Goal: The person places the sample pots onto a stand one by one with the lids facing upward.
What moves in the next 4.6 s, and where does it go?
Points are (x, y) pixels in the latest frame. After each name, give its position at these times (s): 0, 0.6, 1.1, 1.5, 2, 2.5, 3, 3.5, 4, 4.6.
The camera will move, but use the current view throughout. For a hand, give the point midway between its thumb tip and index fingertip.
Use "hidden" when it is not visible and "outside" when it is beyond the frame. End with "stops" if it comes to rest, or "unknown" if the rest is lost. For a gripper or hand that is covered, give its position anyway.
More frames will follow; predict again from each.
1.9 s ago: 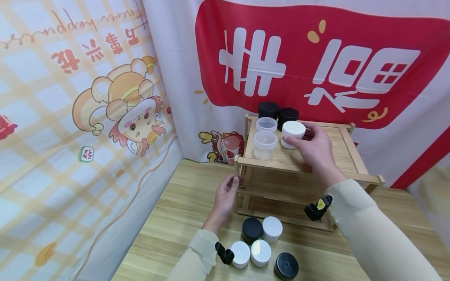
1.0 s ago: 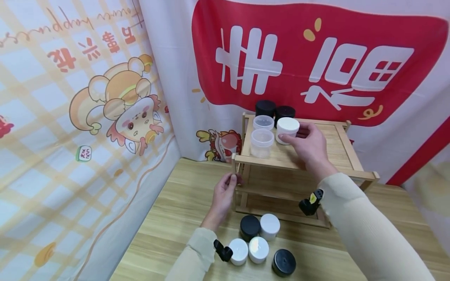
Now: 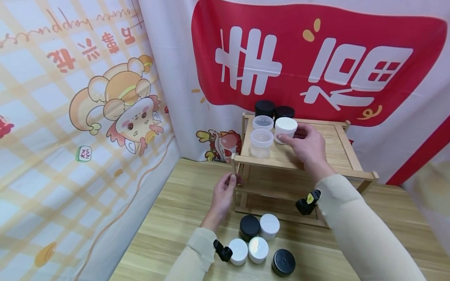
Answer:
right hand: (283, 129) (285, 123) (308, 125) (322, 144) (337, 193) (315, 232) (297, 248) (282, 255) (277, 257) (276, 257)

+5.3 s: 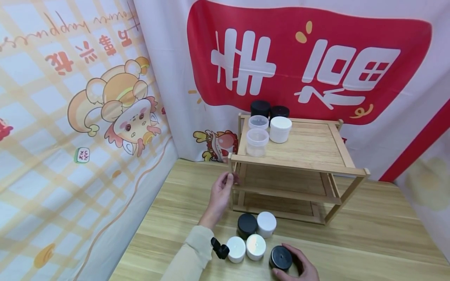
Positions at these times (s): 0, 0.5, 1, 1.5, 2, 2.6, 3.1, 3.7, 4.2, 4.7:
black sample pot: (281, 258) (280, 258) (283, 256) (289, 249) (294, 238) (296, 215) (296, 199) (292, 175) (288, 158) (286, 152)
right hand: (272, 254) (272, 252) (275, 251) (283, 243) (287, 234) (290, 211) (290, 194) (287, 169) (284, 153) (283, 145)

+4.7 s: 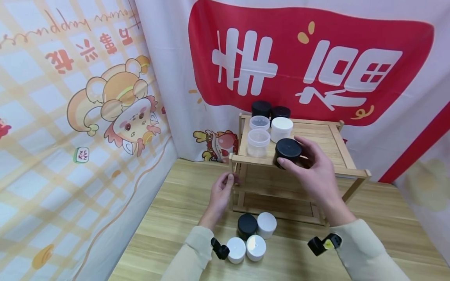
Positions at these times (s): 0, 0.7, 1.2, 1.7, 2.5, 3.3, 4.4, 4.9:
black sample pot: (287, 153) (283, 148) (282, 145) stops
right hand: (284, 146) (280, 142) (279, 139) (278, 139) (280, 140) (301, 176) (278, 219) (273, 226)

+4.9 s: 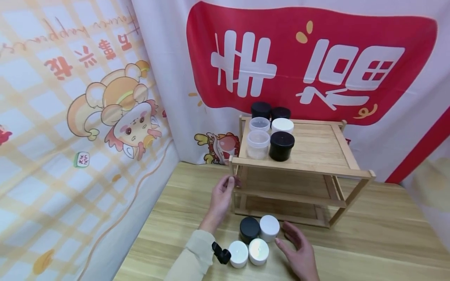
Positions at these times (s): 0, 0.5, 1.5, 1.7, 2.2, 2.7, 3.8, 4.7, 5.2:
tall white sample pot: (269, 228) (269, 228) (269, 226) (269, 227) (269, 226) (269, 227) (276, 225) (288, 213) (293, 208)
right hand: (276, 229) (271, 228) (265, 225) (264, 225) (264, 224) (264, 224) (273, 221) (285, 208) (290, 202)

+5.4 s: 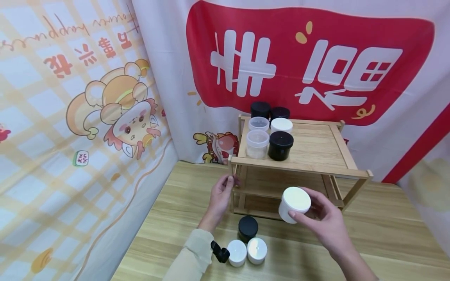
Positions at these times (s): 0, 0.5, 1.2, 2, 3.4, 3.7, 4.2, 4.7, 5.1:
tall white sample pot: (295, 205) (307, 194) (311, 188) (320, 170) (319, 144) (315, 140) (311, 135) (307, 130) (306, 127)
right hand: (292, 200) (305, 189) (308, 183) (319, 164) (318, 135) (315, 131) (310, 126) (307, 123) (305, 120)

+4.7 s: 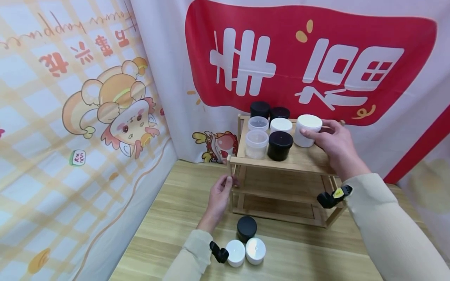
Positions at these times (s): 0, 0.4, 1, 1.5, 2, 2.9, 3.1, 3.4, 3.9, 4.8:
tall white sample pot: (307, 130) (306, 127) (303, 123) (303, 120) stops
right hand: (307, 123) (305, 120) (303, 115) stops

